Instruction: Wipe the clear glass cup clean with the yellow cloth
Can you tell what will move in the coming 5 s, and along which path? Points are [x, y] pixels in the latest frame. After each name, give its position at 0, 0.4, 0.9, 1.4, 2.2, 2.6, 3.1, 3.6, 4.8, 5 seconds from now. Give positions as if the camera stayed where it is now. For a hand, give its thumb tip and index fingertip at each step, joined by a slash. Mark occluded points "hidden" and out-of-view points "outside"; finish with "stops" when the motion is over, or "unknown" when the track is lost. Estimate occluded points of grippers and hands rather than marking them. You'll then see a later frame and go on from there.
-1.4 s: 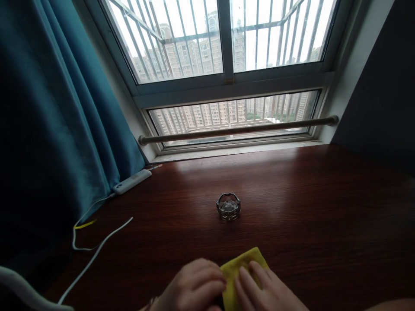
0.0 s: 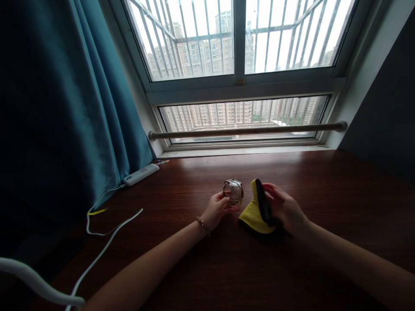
clear glass cup: [233, 192] [239, 199] [236, 200] [244, 206] [249, 218] [248, 219] [248, 218] [249, 215] [228, 192] [236, 197]
yellow cloth with black trim: [257, 213] [255, 221] [256, 212] [256, 212] [259, 216] [259, 218] [261, 223] [259, 227] [259, 206] [254, 197]
left hand: [235, 198]/[235, 194] [241, 205]/[239, 199] [243, 208]/[238, 203] [250, 221]/[238, 209] [256, 249]/[250, 201] [256, 244]/[249, 199] [254, 237]/[252, 203] [254, 241]/[244, 193] [219, 188]/[230, 188] [228, 193]/[236, 190]
right hand: [270, 187]/[264, 187] [251, 212]/[254, 206] [260, 204]/[256, 197] [252, 212]/[257, 200] [256, 214]/[258, 212] [254, 213]/[255, 212] [252, 214]/[256, 215] [253, 209]/[256, 213] [277, 189]/[271, 192] [261, 198]/[257, 196]

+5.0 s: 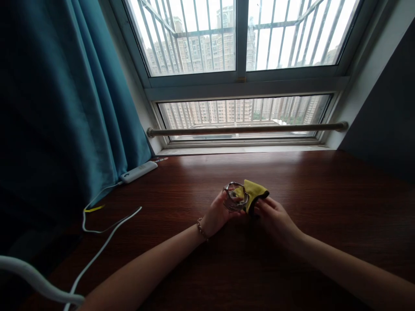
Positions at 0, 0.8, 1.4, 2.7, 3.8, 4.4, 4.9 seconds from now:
clear glass cup: [235, 196] [252, 218] [252, 214] [254, 220] [249, 217] [255, 222] [252, 221]
yellow cloth with black trim: [254, 196] [247, 202] [258, 219] [256, 221] [257, 218] [245, 208] [245, 207]
left hand: [227, 192]/[235, 189] [252, 246]/[251, 200] [252, 240]/[248, 198] [250, 250]/[252, 203] [251, 232]/[253, 211] [252, 247]/[250, 202] [251, 243]/[254, 209]
right hand: [261, 198]/[256, 195] [255, 214]/[252, 207] [255, 209]/[254, 215] [253, 216]/[250, 213] stops

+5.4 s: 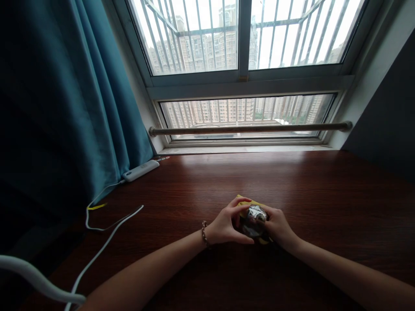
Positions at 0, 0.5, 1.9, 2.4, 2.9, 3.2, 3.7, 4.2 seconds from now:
clear glass cup: [255, 221] [254, 220] [250, 219] [248, 218] [243, 215] [240, 208] [240, 210] [242, 214]
yellow cloth with black trim: [251, 207] [252, 212] [255, 213] [258, 219] [257, 215] [258, 203] [255, 201] [253, 202]
left hand: [252, 249]/[256, 209] [254, 253]/[251, 199] [248, 224]/[255, 209] [255, 246]/[245, 196] [243, 223]/[244, 201] [247, 221]/[239, 196] [251, 229]/[244, 197] [253, 234]/[244, 199]
right hand: [250, 217]/[250, 214] [252, 214]/[250, 214] [251, 215]/[253, 217] [252, 211]/[251, 213] [256, 208]/[256, 210] [269, 193]/[263, 196] [259, 230]/[248, 213] [255, 231]/[255, 229]

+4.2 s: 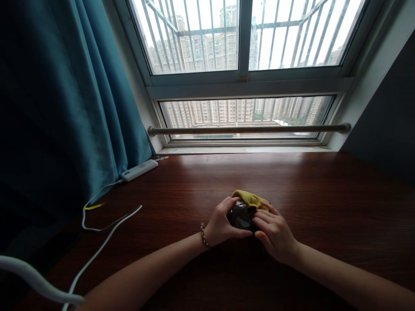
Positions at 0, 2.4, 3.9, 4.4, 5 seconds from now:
clear glass cup: [241, 215] [230, 206] [239, 211] [235, 209] [227, 207]
left hand: [251, 235]/[242, 200] [242, 217]/[237, 195] [240, 217]/[246, 205] [238, 204]/[243, 205] [220, 189]/[236, 208]
right hand: [254, 233]/[253, 231] [254, 234]/[237, 216] [251, 237]/[250, 204] [247, 250]/[241, 213] [244, 247]/[237, 214]

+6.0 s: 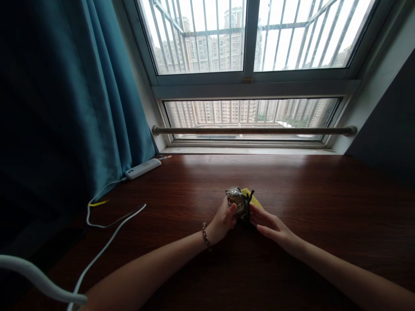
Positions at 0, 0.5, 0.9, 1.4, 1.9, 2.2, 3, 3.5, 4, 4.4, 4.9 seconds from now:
clear glass cup: [236, 202] [234, 202] [242, 211] [249, 220] [246, 210] [240, 206] [236, 211] [237, 209] [237, 210] [234, 209] [236, 205]
yellow cloth with black trim: [250, 204] [251, 208] [248, 201] [241, 200] [251, 212] [251, 214] [256, 216] [257, 209] [258, 209] [254, 205] [257, 209]
left hand: [237, 204]/[241, 202] [243, 206]/[232, 199] [251, 224]/[239, 205] [256, 246]/[245, 202] [244, 222]/[243, 195] [242, 218]/[235, 191] [231, 198]/[241, 209] [229, 193]/[244, 211] [230, 193]/[245, 208] [228, 193]/[241, 209] [232, 198]/[236, 199]
right hand: [258, 229]/[249, 205] [261, 229]/[255, 207] [259, 230]/[256, 201] [262, 220]/[253, 204] [257, 215]/[249, 206] [263, 211]/[253, 204] [267, 212]/[264, 203] [269, 201]/[268, 192] [251, 232]/[247, 202] [250, 253]/[244, 213] [252, 238]/[249, 205]

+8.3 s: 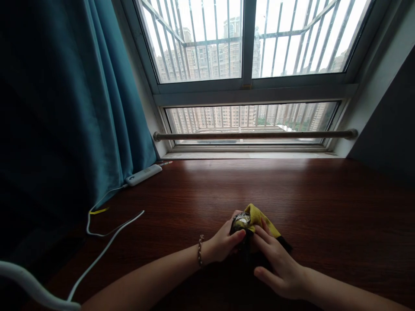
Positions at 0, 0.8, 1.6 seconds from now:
clear glass cup: [242, 228] [239, 228] [236, 211]
left hand: [245, 232]/[250, 220] [236, 211]/[240, 235] [228, 201]/[243, 210]
right hand: [256, 274]/[249, 234] [247, 263]/[242, 225] [251, 278]/[245, 232]

